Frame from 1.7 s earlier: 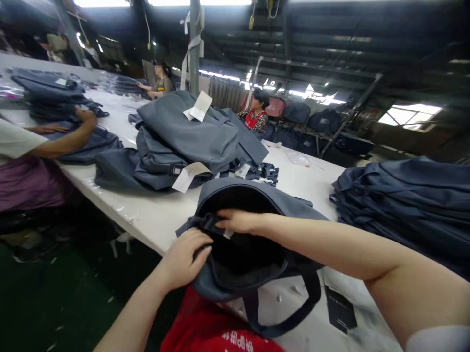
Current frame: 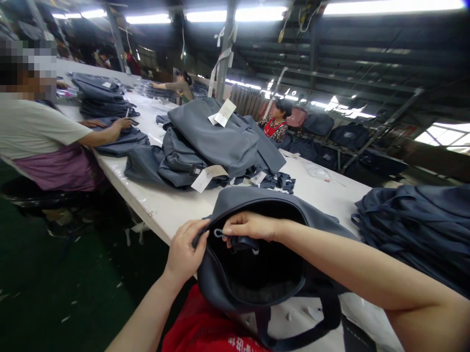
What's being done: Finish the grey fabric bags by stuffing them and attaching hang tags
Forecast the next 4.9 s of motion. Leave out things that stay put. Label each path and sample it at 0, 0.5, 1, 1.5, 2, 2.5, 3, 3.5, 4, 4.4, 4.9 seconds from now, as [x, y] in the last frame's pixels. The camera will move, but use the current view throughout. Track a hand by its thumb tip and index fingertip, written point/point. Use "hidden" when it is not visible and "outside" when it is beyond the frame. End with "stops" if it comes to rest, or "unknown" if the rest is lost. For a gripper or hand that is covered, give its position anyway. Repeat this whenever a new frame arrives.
grey fabric duffle bag: [261, 252] [263, 258] [259, 262] [255, 265] [282, 265] [282, 259] [297, 261] [297, 264] [285, 239] [280, 232] [279, 231]
dark strap with metal clip: [242, 242] [209, 225] [207, 230] [238, 243] [233, 251] hidden hidden hidden hidden hidden hidden
left hand: [203, 232]/[207, 223] [204, 230]/[201, 234] [203, 235]/[202, 237] [201, 230]/[196, 230] [232, 245]/[234, 229] [256, 258]/[258, 258] [354, 254]/[352, 249] [351, 231]/[355, 224] [217, 192]/[214, 177] [185, 196]/[188, 197] [201, 209]/[198, 201]
right hand: [222, 231]/[223, 240] [213, 229]/[210, 231] [208, 233]/[212, 235] [257, 243]/[248, 240] [333, 258]/[320, 233] [334, 232]/[322, 222] [345, 219]/[328, 215] [338, 250]/[337, 228] [351, 223]/[343, 218] [333, 206]/[328, 202] [333, 206]/[326, 203]

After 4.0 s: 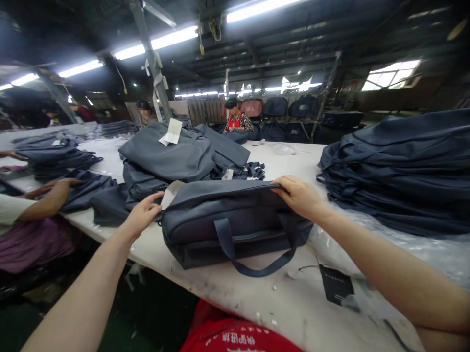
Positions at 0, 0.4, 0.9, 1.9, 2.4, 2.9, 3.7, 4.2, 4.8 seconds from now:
grey fabric duffle bag: [234, 223] [234, 219] [234, 218] [228, 221] [227, 215] [231, 215] [234, 217] [215, 223] [208, 231]
left hand: [166, 207]/[166, 194] [147, 221]/[154, 221] [166, 227]/[163, 221] [160, 223]/[171, 219] [166, 225]/[174, 219] [187, 224]/[183, 223] [193, 220]/[199, 215] [186, 236]/[192, 223] [175, 243]/[186, 226]
right hand: [273, 189]/[271, 187] [264, 181]/[262, 178] [263, 181]/[262, 180] [269, 189]/[270, 183] [266, 181]/[269, 178] [262, 181]/[265, 180] [243, 197]/[238, 171] [201, 228]/[196, 227] [201, 229]/[198, 224]

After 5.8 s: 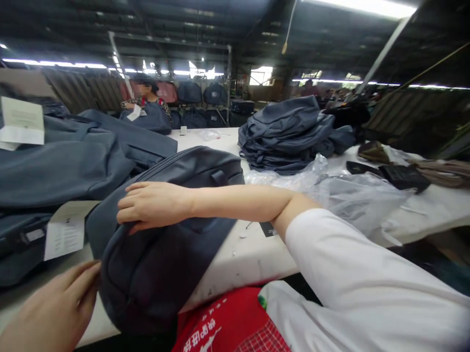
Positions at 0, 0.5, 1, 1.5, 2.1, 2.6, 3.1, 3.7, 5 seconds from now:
grey fabric duffle bag: [169, 240] [164, 228] [161, 220] stops
black hang tag bundle with string: [268, 229] [268, 229] [266, 226] [256, 226] [252, 241] [262, 239] [254, 255] [250, 250] [240, 237]
right hand: [124, 231]/[121, 217] [231, 254]/[229, 252] [259, 214]/[257, 217] [258, 199]/[255, 203] [250, 211]/[249, 217] [253, 208]/[252, 214] [253, 213]/[251, 217] [249, 217]/[245, 220] [241, 225]/[243, 229]

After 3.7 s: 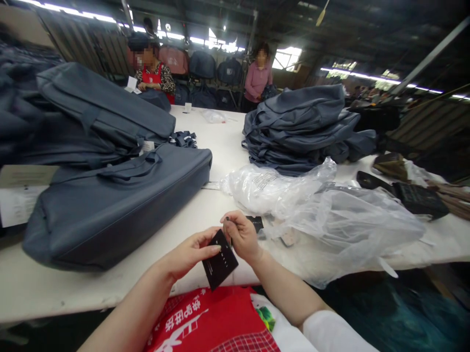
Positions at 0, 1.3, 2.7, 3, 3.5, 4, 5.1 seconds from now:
black hang tag bundle with string: [219, 259] [215, 239] [206, 238] [205, 236] [208, 240] [203, 247] [130, 276]
left hand: [221, 250]/[226, 246] [209, 242]/[214, 242] [205, 244]/[218, 243] [202, 244]/[216, 237] [196, 243]/[211, 237] [202, 246]/[206, 243] [105, 272]/[137, 276]
right hand: [225, 222]/[222, 224] [218, 227]/[220, 231] [221, 248]/[219, 241] [219, 245]/[221, 234] [216, 236]/[211, 235] [214, 254]/[206, 234] [146, 221]/[134, 241]

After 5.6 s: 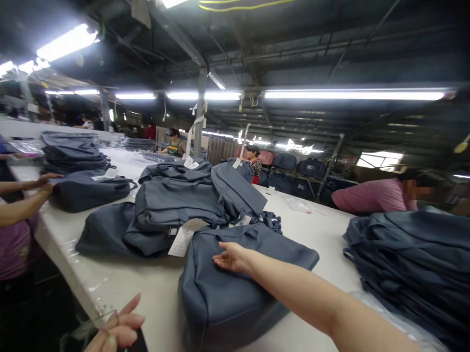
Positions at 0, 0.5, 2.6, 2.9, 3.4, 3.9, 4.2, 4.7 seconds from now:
grey fabric duffle bag: [242, 282] [245, 276] outside outside [301, 339] [299, 324] [308, 333] [308, 339]
right hand: [221, 240]/[216, 249] [231, 218]/[229, 222] outside outside outside unknown

